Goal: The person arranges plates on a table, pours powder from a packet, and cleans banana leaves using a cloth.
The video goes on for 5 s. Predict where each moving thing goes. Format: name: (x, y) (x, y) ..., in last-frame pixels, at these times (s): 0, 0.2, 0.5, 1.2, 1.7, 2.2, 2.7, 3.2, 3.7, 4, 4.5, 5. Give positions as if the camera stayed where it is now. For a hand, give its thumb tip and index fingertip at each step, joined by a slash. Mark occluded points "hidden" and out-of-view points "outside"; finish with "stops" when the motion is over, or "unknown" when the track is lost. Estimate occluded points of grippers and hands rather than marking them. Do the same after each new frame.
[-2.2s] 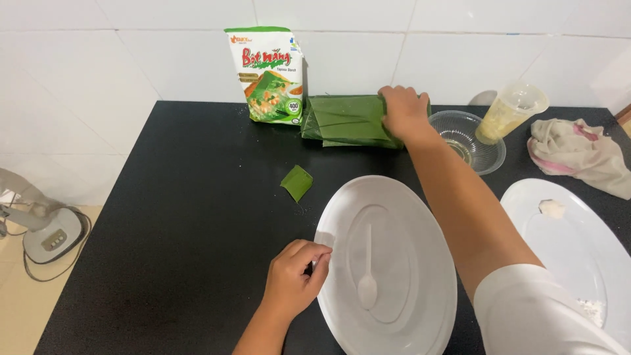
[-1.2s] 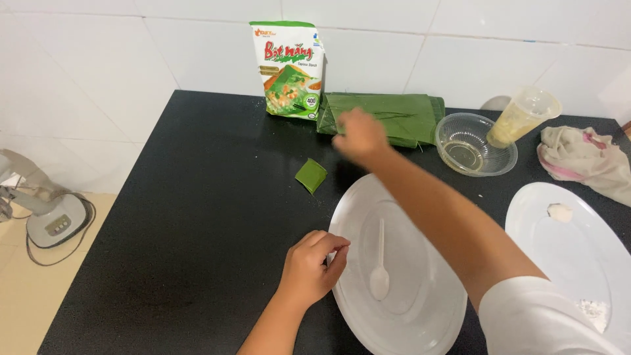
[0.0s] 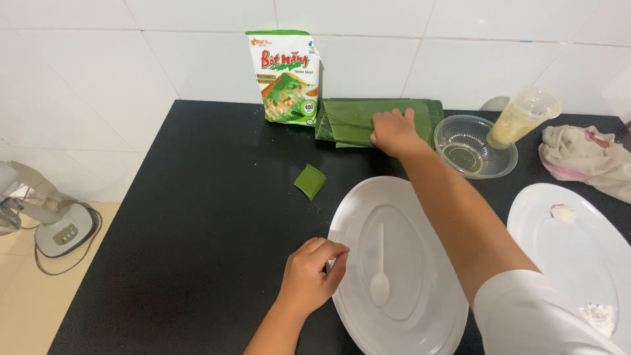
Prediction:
large banana leaf sheet: (363, 120) (363, 120) (363, 120) (363, 120) (363, 120) (363, 120) (383, 117) (395, 164) (368, 250) (376, 254) (387, 254) (445, 271)
white plastic spoon: (381, 275) (381, 275) (381, 275) (381, 275) (381, 275) (381, 275) (381, 275) (381, 275) (381, 275) (378, 276) (458, 239) (569, 256)
bunch of thin leaf strips: (367, 123) (375, 121) (356, 117) (263, 220) (276, 211) stops
left hand: (343, 255)/(346, 254) (343, 255)/(346, 254) (342, 254)/(347, 252) (341, 255)/(345, 254) (343, 256)/(347, 255) (344, 257)/(347, 256) (343, 255)/(349, 254) (300, 232)/(324, 214) (314, 241)/(307, 216) (313, 240)/(310, 219) (312, 242)/(311, 218) (355, 277)/(362, 268)
right hand: (384, 132)/(382, 136) (391, 116)/(384, 121) (364, 106)/(368, 110) (288, 191)/(288, 196) (304, 179)/(300, 184) (384, 142)/(384, 119) (403, 131)/(400, 131) (400, 145)/(390, 139) (397, 271)/(403, 246) (404, 268)/(378, 256) (451, 243)/(447, 233) (574, 270)/(574, 269)

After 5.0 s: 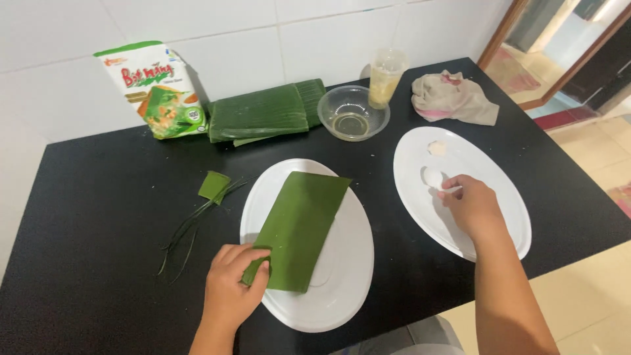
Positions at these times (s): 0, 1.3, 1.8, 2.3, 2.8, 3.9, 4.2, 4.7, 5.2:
large banana leaf sheet: (299, 230) (305, 228) (310, 230) (314, 237) (320, 227) (297, 226) (303, 224) (302, 211) (288, 256)
white plastic spoon: (440, 184) (430, 171) stops
beige cloth with pink stripe: (452, 98) (452, 98) (452, 98) (445, 99) (484, 50) (291, 237) (279, 263) (286, 239) (300, 212)
left hand: (263, 264)/(268, 253) (336, 331)/(318, 289) (302, 330)/(291, 295) (289, 315)/(292, 290) (313, 353)/(307, 290) (284, 330)/(292, 292) (286, 322)/(292, 295) (283, 327)/(295, 292) (284, 330)/(296, 294)
right hand: (443, 194)/(444, 193) (330, 268)/(325, 241) (432, 190)/(419, 165) (430, 107)/(455, 77) (492, 55)/(502, 32) (289, 246)/(278, 249) (291, 269)/(284, 271) (294, 252)/(273, 244) (301, 224)/(298, 210)

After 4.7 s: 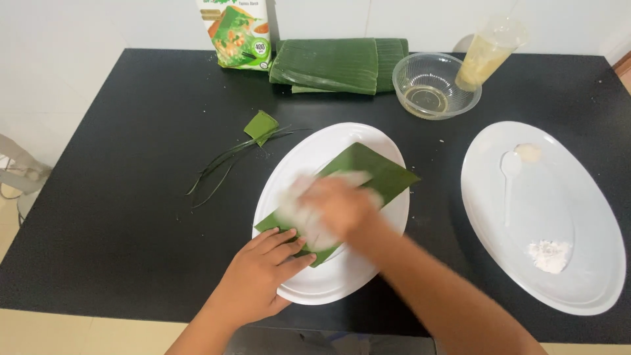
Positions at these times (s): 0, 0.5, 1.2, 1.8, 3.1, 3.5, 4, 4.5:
large banana leaf sheet: (345, 173) (316, 217) (340, 193) (335, 186) (315, 217) (345, 176) (341, 182) (343, 177)
beige cloth with pink stripe: (317, 205) (339, 180) (304, 225) (336, 218) (352, 181) (327, 210) (323, 213) (328, 205)
right hand: (322, 219)/(302, 204) (338, 191)/(339, 175) (310, 240)/(305, 242) (320, 236)/(310, 236) (330, 193)/(353, 184) (317, 219)/(298, 208) (309, 234)/(290, 222) (315, 225)/(296, 214)

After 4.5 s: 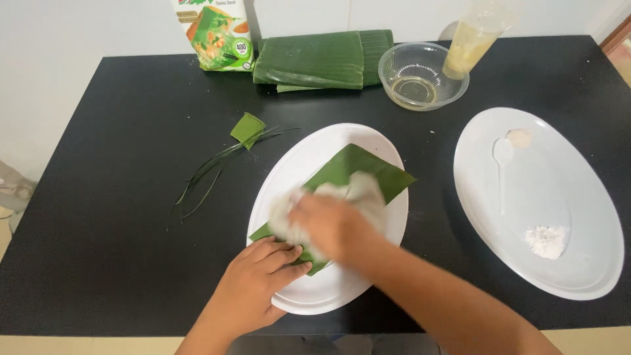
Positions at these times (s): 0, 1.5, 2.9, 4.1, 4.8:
large banana leaf sheet: (335, 176) (309, 229) (315, 190) (303, 208) (328, 192)
white oval plate: (327, 219) (313, 244) (329, 210) (333, 219) (333, 219)
beige cloth with pink stripe: (323, 205) (426, 129) (319, 226) (317, 228) (319, 234)
left hand: (288, 293)/(308, 266) outside/(295, 272) (307, 295)/(318, 269) (308, 298)/(317, 268) (308, 306)/(317, 284)
right hand: (311, 226)/(291, 216) (440, 137)/(442, 123) (321, 237)/(305, 227) (336, 249)/(321, 231) (322, 235)/(318, 238)

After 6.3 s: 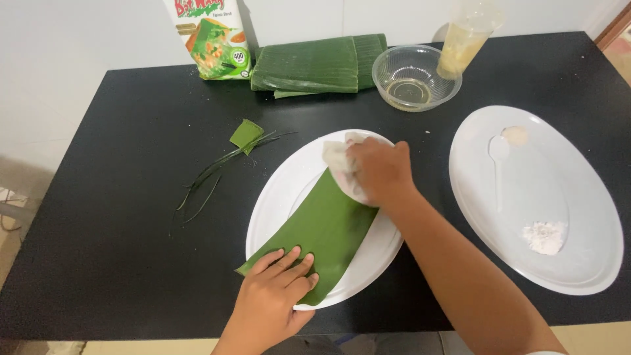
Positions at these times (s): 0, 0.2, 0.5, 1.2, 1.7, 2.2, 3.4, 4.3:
large banana leaf sheet: (317, 233) (319, 193) (319, 233) (319, 233) (323, 249) (324, 262) (303, 240) (303, 234)
beige cloth with pink stripe: (347, 168) (314, 227) (355, 179) (370, 172) (390, 143) (410, 131) (383, 142) (338, 214)
left hand: (308, 306)/(314, 283) (307, 299)/(312, 285) (306, 305)/(315, 284) (310, 311)/(318, 282) (295, 333)/(301, 334) (292, 329)/(292, 325) (296, 337)/(282, 301) (300, 318)/(316, 284)
right hand: (357, 168)/(349, 157) (314, 240)/(296, 228) (355, 178)/(350, 181) (390, 184)/(381, 165) (402, 141)/(399, 134) (416, 124)/(422, 123) (394, 141)/(395, 134) (343, 216)/(326, 205)

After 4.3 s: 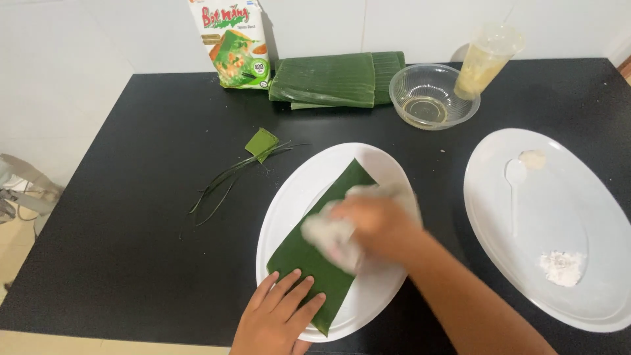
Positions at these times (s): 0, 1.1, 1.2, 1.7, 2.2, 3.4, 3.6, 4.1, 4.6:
large banana leaf sheet: (311, 247) (320, 254) (341, 194) (325, 256) (330, 252) (342, 242) (337, 232) (338, 232) (323, 214)
white oval plate: (335, 242) (335, 242) (335, 242) (335, 242) (335, 242) (335, 246) (329, 239) (325, 246) (317, 250)
beige cloth with pink stripe: (347, 229) (362, 191) (323, 244) (364, 187) (368, 177) (480, 139) (468, 137) (500, 138) (345, 242)
left hand: (302, 332)/(321, 299) (319, 343)/(321, 300) (316, 338)/(320, 303) (304, 336)/(322, 304) (305, 335)/(323, 302) (359, 349)/(349, 312) outside/(350, 306) (311, 333)/(318, 287) outside/(314, 293)
right hand: (352, 231)/(335, 219) (351, 209)/(350, 184) (325, 241)/(309, 235) (364, 190)/(352, 189) (373, 181)/(366, 168) (484, 150)/(503, 143) (475, 146)/(494, 137) (492, 148)/(521, 154) (327, 258)/(313, 249)

